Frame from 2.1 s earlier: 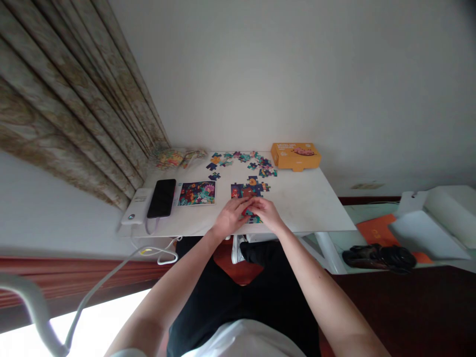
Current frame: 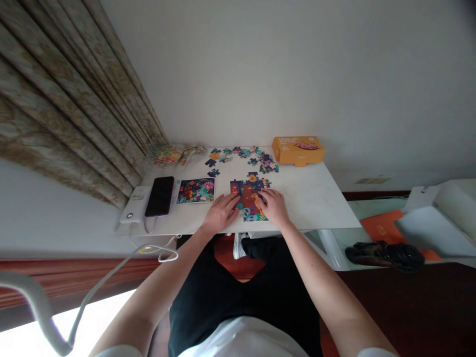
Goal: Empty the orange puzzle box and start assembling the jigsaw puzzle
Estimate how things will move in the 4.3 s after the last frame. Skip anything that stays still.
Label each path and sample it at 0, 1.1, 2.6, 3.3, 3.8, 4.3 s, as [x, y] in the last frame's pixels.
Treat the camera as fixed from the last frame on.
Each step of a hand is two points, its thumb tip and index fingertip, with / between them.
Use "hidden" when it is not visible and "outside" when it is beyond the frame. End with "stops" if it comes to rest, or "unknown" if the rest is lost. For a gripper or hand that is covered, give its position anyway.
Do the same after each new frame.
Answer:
red and teal puzzle piece: [239, 206] hidden hidden hidden hidden [228, 208]
dark green patterned puzzle piece: [274, 169] [274, 169] [272, 172] [274, 180] [275, 175] [275, 175]
left hand: [238, 211]/[242, 199] [228, 208]/[236, 205] [239, 212]/[242, 206] [252, 201]/[254, 192] [254, 199]/[255, 187] [217, 159]/[216, 152]
right hand: [258, 198]/[256, 194] [246, 202]/[246, 195] [271, 172]/[272, 170] [276, 181]/[276, 178] [276, 177]/[277, 176] [274, 177]/[276, 176]

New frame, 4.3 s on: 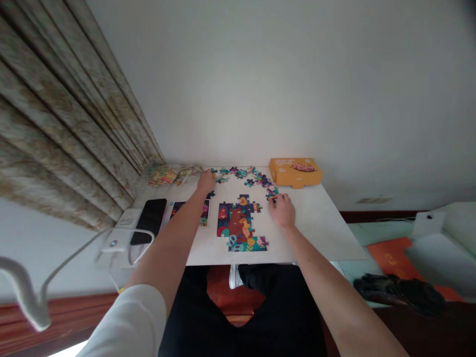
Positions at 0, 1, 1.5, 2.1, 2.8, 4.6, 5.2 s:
orange and green puzzle piece: [212, 177] [238, 213] [245, 228] [256, 227] [248, 235] [248, 229] [248, 229]
navy knobbed puzzle piece: [211, 194] [211, 194] [211, 194] [211, 194] [211, 194] [211, 190] [226, 202]
left hand: [213, 179]/[213, 172] [236, 216]/[240, 220] [241, 231]/[244, 237] [222, 225]/[227, 224] [245, 237]/[247, 223] [213, 193]/[210, 186] [227, 204]/[225, 188]
right hand: [271, 199]/[274, 197] [260, 203]/[259, 204] [248, 234]/[244, 219] [256, 228]/[258, 219] [247, 232]/[254, 233] [268, 216]/[269, 214] [255, 218]/[255, 215]

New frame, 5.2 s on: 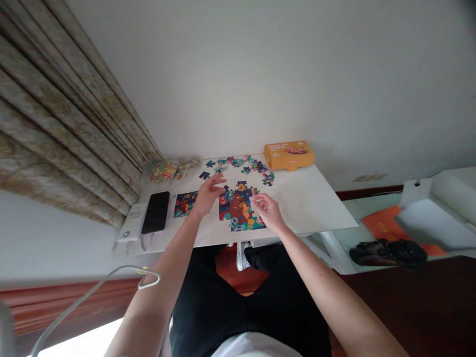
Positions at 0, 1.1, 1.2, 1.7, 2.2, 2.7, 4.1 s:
navy knobbed puzzle piece: [224, 187] [232, 184] stops
navy corner puzzle piece: [205, 176] [205, 176] [205, 176] [205, 176] [205, 176] [205, 175] [222, 186]
left hand: [225, 189]/[222, 175] [246, 228]/[245, 212] [246, 228]/[245, 213] [245, 226]/[246, 213] [242, 217]/[244, 209] [210, 178]/[207, 172] [225, 187]/[225, 183]
right hand: [252, 200]/[252, 198] [233, 186]/[231, 182] [233, 185]/[232, 183] [233, 185]/[232, 181] [247, 201]/[245, 195] stops

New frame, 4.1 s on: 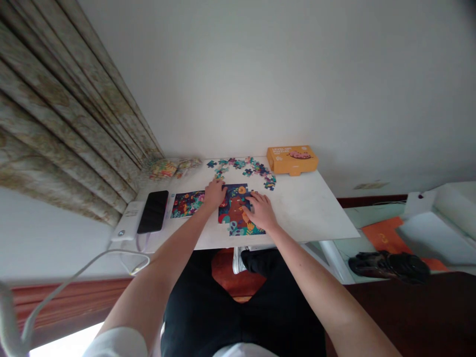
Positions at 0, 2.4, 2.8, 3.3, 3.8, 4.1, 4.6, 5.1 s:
turquoise puzzle piece: [222, 163] [224, 162] [232, 159] [264, 207] [257, 213] [255, 214] stops
left hand: [226, 188]/[225, 185] [233, 204]/[233, 197] [233, 203]/[233, 196] [231, 204]/[236, 202] [243, 230]/[245, 215] [243, 230]/[245, 216] [243, 229]/[246, 216] [240, 227]/[243, 218]
right hand: [244, 206]/[245, 199] [224, 166]/[223, 161] [232, 160]/[235, 158] [264, 207]/[268, 203] [259, 214]/[262, 210] [258, 214]/[258, 211] [258, 222]/[251, 219] [261, 204]/[258, 200]

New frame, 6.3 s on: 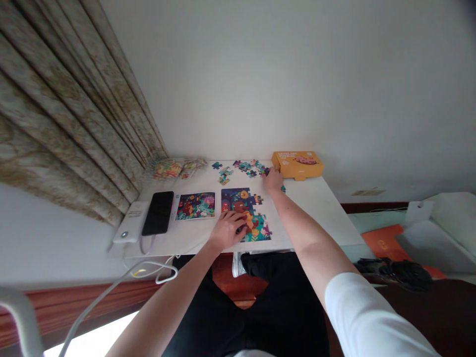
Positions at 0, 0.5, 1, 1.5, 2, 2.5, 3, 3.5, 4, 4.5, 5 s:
blue and purple puzzle piece: [266, 173] [267, 184] [265, 209] [265, 216] [266, 216] [266, 206] [265, 210] [262, 211] stops
left hand: [245, 227]/[248, 226] [243, 226]/[248, 221] [260, 209]/[259, 203] [263, 210]/[260, 203] [263, 223]/[259, 213] [253, 230]/[254, 220] [260, 210]/[258, 204] [255, 212]/[255, 204] [255, 223]/[255, 213] stops
right hand: [264, 174]/[268, 171] [265, 185]/[268, 182] [264, 210]/[264, 205] [260, 224]/[263, 210] [268, 213]/[271, 206] [264, 200]/[265, 197] [262, 214]/[266, 208] [264, 210]/[265, 205] [261, 206]/[262, 207] [259, 205]/[261, 204] [259, 207]/[261, 210]

